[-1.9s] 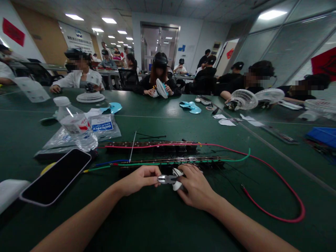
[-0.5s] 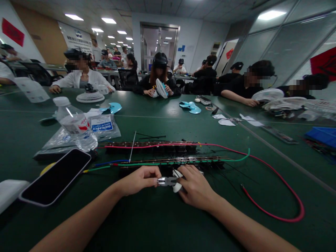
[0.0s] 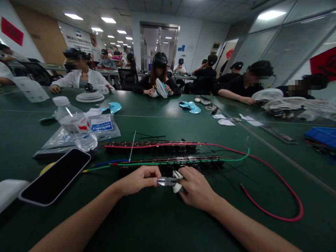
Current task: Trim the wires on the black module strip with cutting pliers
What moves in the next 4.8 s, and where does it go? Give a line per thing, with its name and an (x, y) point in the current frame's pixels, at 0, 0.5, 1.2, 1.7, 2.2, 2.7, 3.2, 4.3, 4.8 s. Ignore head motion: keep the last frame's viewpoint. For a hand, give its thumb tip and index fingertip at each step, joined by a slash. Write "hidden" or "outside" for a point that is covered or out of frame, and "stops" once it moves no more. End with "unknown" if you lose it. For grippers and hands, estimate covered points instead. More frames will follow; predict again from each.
white-handled cutting pliers: (173, 182) (173, 181) (174, 181) (172, 182) (173, 181) (174, 178) (178, 176) stops
left hand: (161, 182)/(158, 183) (161, 180)/(158, 183) (162, 180)/(160, 182) (163, 182)/(160, 183) (162, 180)/(161, 182) (161, 180)/(161, 181) (161, 173)/(162, 172) (151, 208)/(156, 221) (158, 172)/(161, 167)

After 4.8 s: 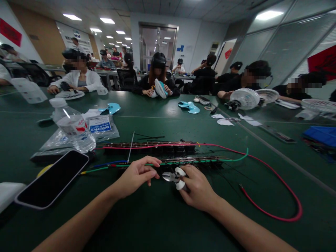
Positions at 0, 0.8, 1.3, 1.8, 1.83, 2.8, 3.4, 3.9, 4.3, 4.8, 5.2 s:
white-handled cutting pliers: (176, 178) (174, 178) (173, 179) (171, 181) stops
left hand: (157, 173)/(159, 167) (159, 179)/(159, 180) (159, 178)/(158, 181) (159, 179)/(157, 183) (159, 179)/(157, 183) (162, 183)/(159, 185) (161, 182)/(159, 185) stops

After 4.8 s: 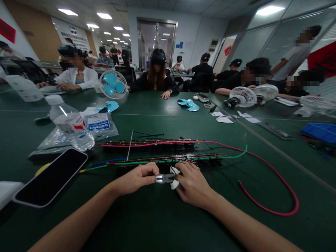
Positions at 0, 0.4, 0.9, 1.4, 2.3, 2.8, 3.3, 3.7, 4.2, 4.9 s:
right hand: (176, 183)/(174, 178) (176, 183)/(176, 180) (176, 183)/(175, 179) (175, 183)/(174, 178) (174, 183)/(174, 181) (176, 184)/(177, 184) (177, 185)/(178, 185) (177, 182)/(175, 178) stops

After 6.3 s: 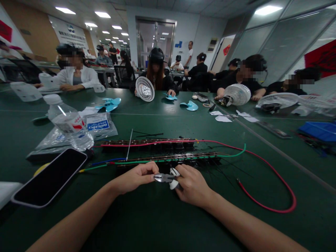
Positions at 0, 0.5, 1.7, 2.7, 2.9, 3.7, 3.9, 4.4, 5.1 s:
right hand: (176, 182)/(177, 183) (179, 181)/(179, 182) (179, 182)/(178, 181) (176, 182)/(173, 177) (176, 182)/(173, 177) (175, 180)/(175, 178) (176, 179)/(175, 178) (176, 179)/(176, 179) (176, 180)/(174, 176)

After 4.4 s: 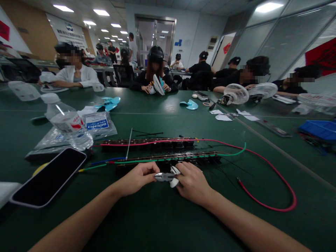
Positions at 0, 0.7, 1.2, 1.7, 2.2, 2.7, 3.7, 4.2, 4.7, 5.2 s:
right hand: (176, 178)/(176, 178) (176, 180)/(174, 175) (175, 179)/(174, 175) (176, 178)/(176, 178) (176, 178)/(177, 180) (177, 181)/(176, 177) (181, 185)/(175, 178) (181, 185)/(175, 177) (181, 186)/(172, 174) (180, 187)/(169, 173)

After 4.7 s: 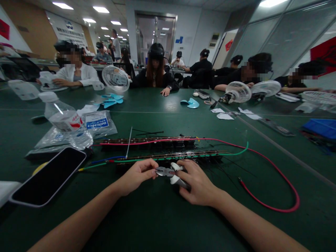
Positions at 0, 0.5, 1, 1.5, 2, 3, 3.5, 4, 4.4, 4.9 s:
right hand: (182, 186)/(172, 174) (180, 187)/(170, 173) (176, 184)/(172, 175) (175, 184)/(174, 178) (176, 185)/(170, 173) (176, 183)/(170, 171) (176, 183)/(170, 172) (175, 184)/(170, 173) (176, 180)/(170, 171) (177, 178)/(171, 167)

